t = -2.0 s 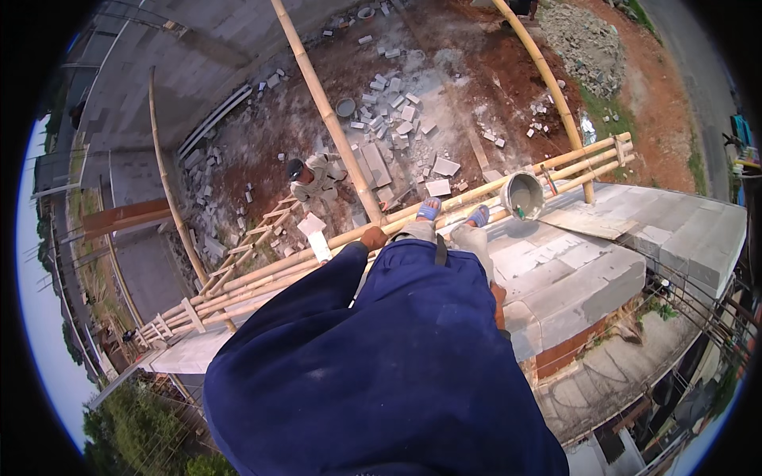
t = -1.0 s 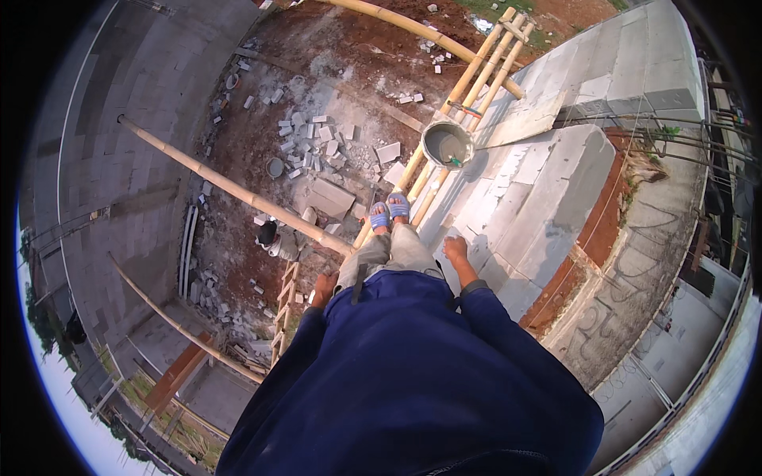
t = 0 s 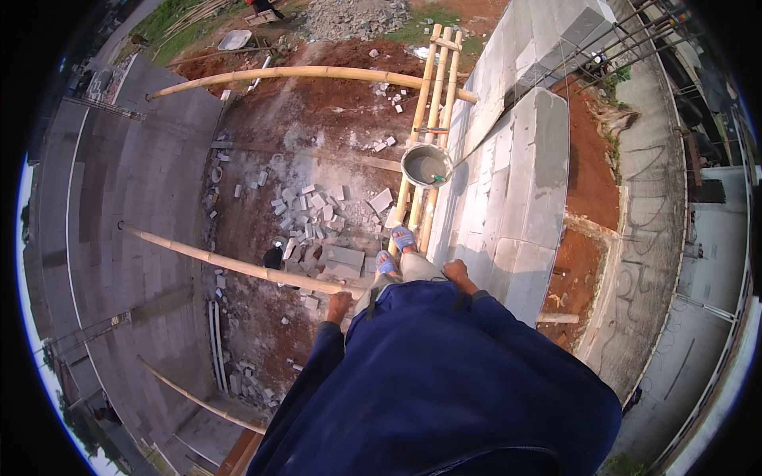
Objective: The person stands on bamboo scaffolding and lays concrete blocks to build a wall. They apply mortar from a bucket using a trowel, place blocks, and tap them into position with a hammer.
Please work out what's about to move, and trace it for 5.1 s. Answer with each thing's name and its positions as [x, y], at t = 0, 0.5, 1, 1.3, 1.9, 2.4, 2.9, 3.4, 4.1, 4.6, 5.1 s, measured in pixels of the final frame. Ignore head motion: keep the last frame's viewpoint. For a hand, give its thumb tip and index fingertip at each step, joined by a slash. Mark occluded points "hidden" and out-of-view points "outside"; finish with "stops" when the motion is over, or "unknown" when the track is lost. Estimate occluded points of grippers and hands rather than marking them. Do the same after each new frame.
light grey concrete block: hidden hidden hidden hidden hidden [352, 158] [359, 178] [359, 185] [508, 151] [626, 154] [570, 132]
left hand: [350, 289]/[353, 294] [361, 282]/[359, 287] [378, 233]/[377, 237] [392, 202]/[390, 204] [378, 226]/[375, 230] [382, 206]/[367, 193] [370, 192]/[360, 176] [354, 206]/[338, 188] [431, 258]/[453, 242] [363, 217]/[354, 200] [362, 215]/[353, 214]
right hand: [442, 269]/[448, 268] [439, 248]/[448, 250] [417, 269]/[433, 265] [414, 272]/[431, 262] [414, 268]/[432, 264] [414, 261]/[435, 254] [416, 262]/[437, 257] [409, 258]/[432, 253] [518, 188]/[568, 162] [622, 167]/[653, 163] [569, 145]/[590, 130]

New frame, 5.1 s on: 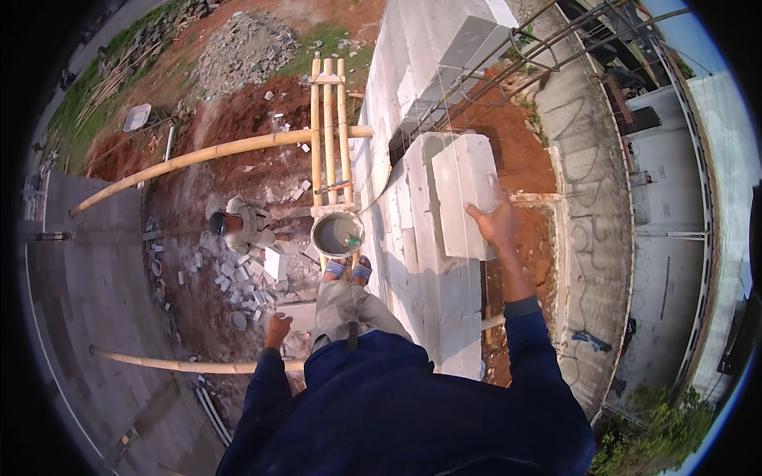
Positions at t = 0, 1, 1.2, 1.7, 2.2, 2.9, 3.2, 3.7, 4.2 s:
light grey concrete block: [464, 196] [451, 161] [452, 162] [452, 161] [449, 162] [458, 162] [453, 166] [452, 172] [446, 164]
left hand: [291, 315]/[284, 314] [297, 300]/[291, 297] [297, 291]/[293, 287] [289, 299]/[285, 297] [290, 292]/[285, 289] [290, 293]/[289, 293] [286, 281]/[290, 284] [372, 205]/[370, 195] [464, 171]/[439, 144]
right hand: [468, 206]/[491, 175] [452, 176]/[475, 144] [450, 176]/[472, 143] [449, 174]/[471, 142] [447, 175]/[468, 144] [476, 160]/[500, 139] [460, 213]/[486, 194] [451, 220]/[480, 199] [447, 216]/[476, 194]

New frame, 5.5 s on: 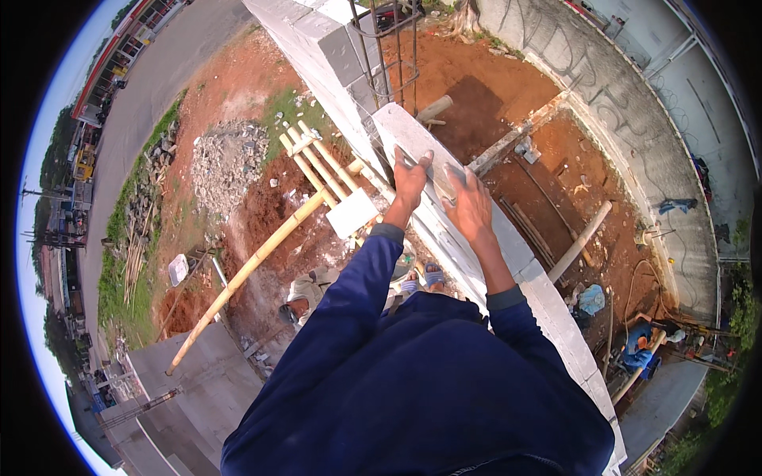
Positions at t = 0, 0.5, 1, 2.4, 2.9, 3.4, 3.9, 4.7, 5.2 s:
light grey concrete block: [417, 157] [421, 152] [422, 153] [423, 154] [441, 157] [432, 151] [442, 161] stops
white concrete block: [352, 214] [352, 214] [352, 214] [352, 214] [352, 214] [352, 214] [352, 214] [340, 216] [333, 270]
left hand: [429, 154]/[402, 146] [434, 153]/[400, 146] [436, 152]/[404, 145] [438, 153]/[403, 146] [453, 150]/[415, 142] [436, 151]/[406, 150] [421, 316]/[404, 324] [411, 312]/[395, 317] [351, 309]/[326, 315]
right hand: [444, 203]/[450, 166] [449, 200]/[450, 170] [461, 188]/[452, 174] [451, 210]/[448, 183] [465, 203]/[466, 183] [438, 230]/[443, 223] [389, 235]/[396, 230] [350, 218]/[361, 209] [360, 282]/[374, 257]

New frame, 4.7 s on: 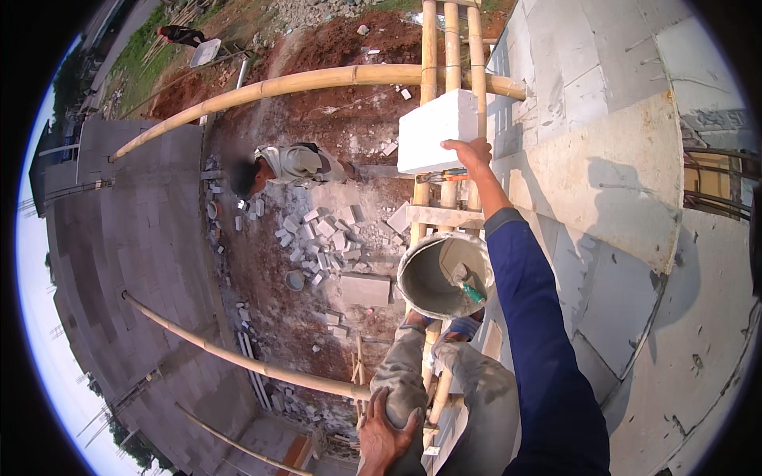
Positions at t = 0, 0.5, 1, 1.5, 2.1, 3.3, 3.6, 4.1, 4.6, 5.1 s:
white concrete block: [437, 132] [371, 429] hidden hidden hidden hidden hidden hidden hidden hidden
left hand: [417, 414]/[384, 390] [322, 409]/[258, 361] unknown
right hand: [443, 146]/[466, 145] [402, 450]/[488, 395] unknown

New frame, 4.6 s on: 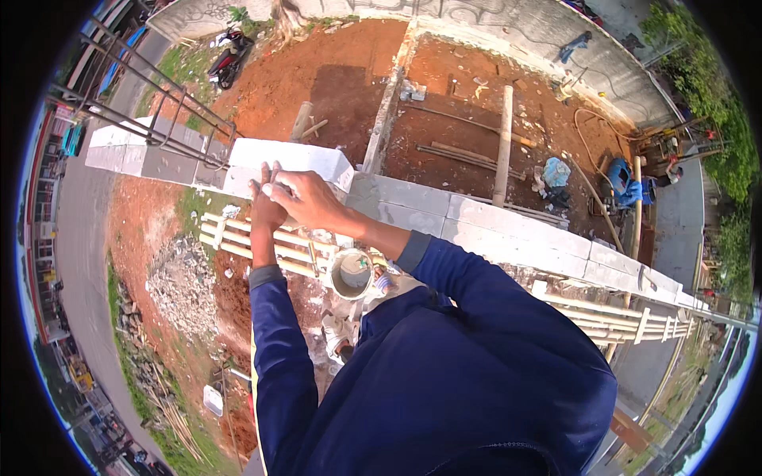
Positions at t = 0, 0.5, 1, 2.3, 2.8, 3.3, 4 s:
light grey concrete block: [268, 190] [277, 185] [287, 189] [287, 189] [287, 189] [287, 189] [298, 185]
claw hammer with orange handle: hidden [642, 279] [642, 279] [584, 326] [512, 299] [421, 254] [341, 197]
left hand: [301, 193]/[283, 163] [283, 181]/[260, 155] [264, 163]/[247, 156] [326, 162]/[309, 147] [511, 298]/[506, 282] [379, 196]/[389, 223] [279, 160]/[270, 145]
right hand: [274, 194]/[284, 190] [480, 314]/[482, 316] [591, 305]/[597, 304] [580, 329]/[586, 326] [501, 302]/[505, 294] [425, 281]/[427, 287] [349, 211]/[358, 217]

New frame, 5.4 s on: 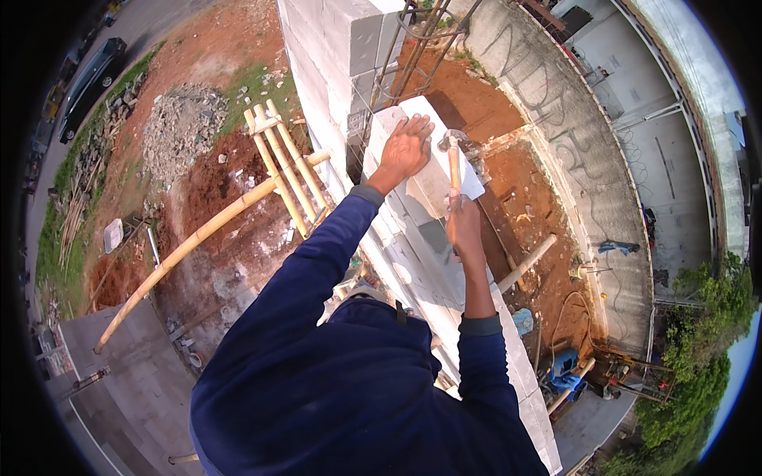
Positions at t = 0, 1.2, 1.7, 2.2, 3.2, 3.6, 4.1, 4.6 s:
claw hammer with orange handle: [454, 173] [460, 166] [465, 167] [475, 179] [453, 224] [411, 294] [456, 341] [445, 330]
left hand: [426, 144]/[432, 126] [412, 129]/[417, 113] [425, 138]/[413, 112] [427, 137]/[415, 111] [424, 136]/[413, 110] [417, 134]/[406, 107] [332, 173]/[315, 158] [345, 331]/[344, 329]
right hand: [454, 190]/[450, 206] [460, 187]/[456, 203] [465, 194]/[456, 211] [469, 206]/[459, 220] [447, 252]/[444, 266] [417, 317]/[426, 316] [449, 360]/[450, 367] [446, 352]/[449, 351]

